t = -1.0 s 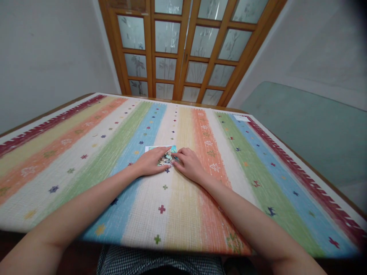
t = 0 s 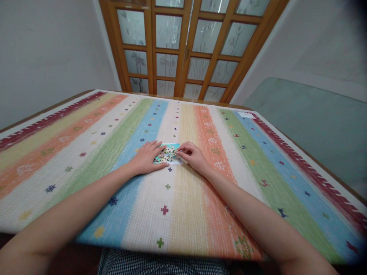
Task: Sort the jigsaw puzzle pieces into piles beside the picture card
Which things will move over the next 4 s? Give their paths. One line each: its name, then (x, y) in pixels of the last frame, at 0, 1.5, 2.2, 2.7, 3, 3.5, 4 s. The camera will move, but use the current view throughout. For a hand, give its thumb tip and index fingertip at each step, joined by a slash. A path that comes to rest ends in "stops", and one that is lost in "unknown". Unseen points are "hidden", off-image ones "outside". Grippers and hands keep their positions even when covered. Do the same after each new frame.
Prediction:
turquoise puzzle piece: (176, 152) (194, 155) stops
turquoise puzzle piece: hidden hidden hidden hidden (176, 152) (196, 147) (197, 151)
right hand: (175, 152)/(176, 153) (196, 153)/(197, 158) (195, 156)/(193, 154) (176, 156)/(174, 154) (176, 156)/(175, 153) (196, 146)/(196, 148) (198, 151)/(197, 151)

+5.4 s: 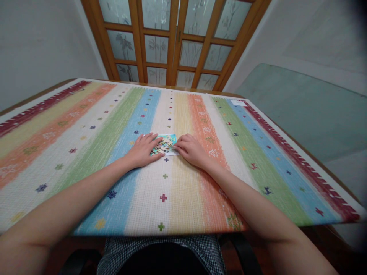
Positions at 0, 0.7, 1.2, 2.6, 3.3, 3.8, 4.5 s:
turquoise puzzle piece: hidden (176, 147) (175, 151) (177, 155) (193, 152) (195, 146) hidden
right hand: (174, 148)/(174, 149) (178, 151)/(175, 147) (176, 153)/(174, 149) (177, 156)/(179, 154) (193, 152)/(193, 151) (199, 147)/(196, 149) (171, 148)/(170, 144)

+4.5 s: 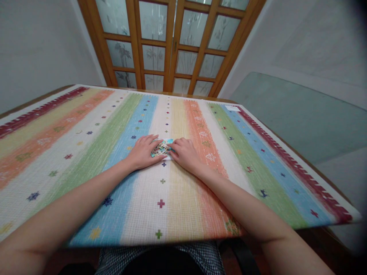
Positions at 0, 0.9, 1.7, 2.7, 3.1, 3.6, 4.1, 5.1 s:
turquoise puzzle piece: hidden hidden (168, 150) (186, 140) (189, 142) (187, 142) hidden hidden
left hand: (165, 157)/(162, 142) (162, 154)/(167, 150) (163, 153)/(164, 154) (161, 151)/(165, 149) (161, 152)/(165, 149) (161, 154)/(165, 146) (163, 156)/(165, 145) (164, 160)/(160, 143)
right hand: (169, 152)/(168, 149) (174, 147)/(173, 150) (169, 155)/(167, 154) (189, 139)/(189, 142) (194, 139)/(192, 139) (188, 143)/(186, 141) (175, 147)/(171, 142) (176, 149)/(171, 147)

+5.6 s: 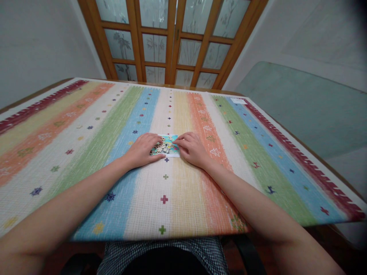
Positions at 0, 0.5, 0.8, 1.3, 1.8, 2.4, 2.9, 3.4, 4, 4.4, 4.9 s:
turquoise puzzle piece: hidden hidden hidden hidden (169, 143) (179, 138) (189, 138) (190, 139) hidden hidden hidden
left hand: (164, 156)/(163, 145) (160, 149)/(162, 146) (162, 148)/(162, 147) (161, 146)/(163, 146) (161, 144)/(163, 144) (165, 147)/(169, 146) (162, 145)/(167, 145) (159, 144)/(165, 143) (156, 154)/(159, 148) (159, 153)/(160, 147) (158, 147)/(158, 138)
right hand: (179, 147)/(172, 145) (176, 154)/(169, 152) (175, 154)/(168, 152) (177, 152)/(169, 149) (173, 148)/(169, 143) (180, 138)/(180, 142) (190, 134)/(192, 139) (191, 139)/(190, 140) (182, 149)/(177, 147) (174, 160)/(170, 154) (173, 156)/(171, 148)

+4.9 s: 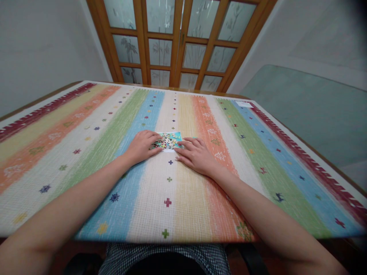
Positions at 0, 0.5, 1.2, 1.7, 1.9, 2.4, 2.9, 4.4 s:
pale puzzle piece: hidden hidden hidden hidden hidden hidden (150, 143) (144, 148)
left hand: (162, 149)/(163, 140) (159, 145)/(161, 144) (157, 138)/(158, 139) (155, 137)/(158, 138) (155, 136)/(158, 136) (155, 137)/(160, 135) (149, 144)/(152, 142) (142, 149)/(145, 145)

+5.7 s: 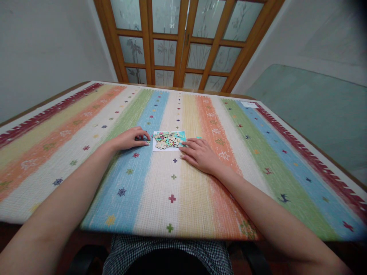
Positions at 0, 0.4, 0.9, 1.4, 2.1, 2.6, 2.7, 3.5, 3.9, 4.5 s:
turquoise puzzle piece: hidden hidden hidden (176, 150) (205, 138) (205, 140) (204, 140) (204, 140) (204, 140) hidden
left hand: (149, 145)/(149, 141) (151, 142)/(149, 141) (168, 141)/(167, 143) (175, 152)/(173, 145) (168, 147)/(171, 141) (161, 140)/(164, 136) (158, 136)/(160, 133) (156, 139)/(158, 136) (157, 136)/(157, 137) (167, 137)/(163, 143)
right hand: (182, 157)/(180, 150) (182, 157)/(179, 150) (183, 154)/(179, 151) (179, 150)/(176, 153) (205, 133)/(206, 139) (206, 138)/(209, 142) (207, 138)/(210, 142) (209, 138)/(210, 138) (209, 137)/(209, 139) (188, 142)/(186, 144)

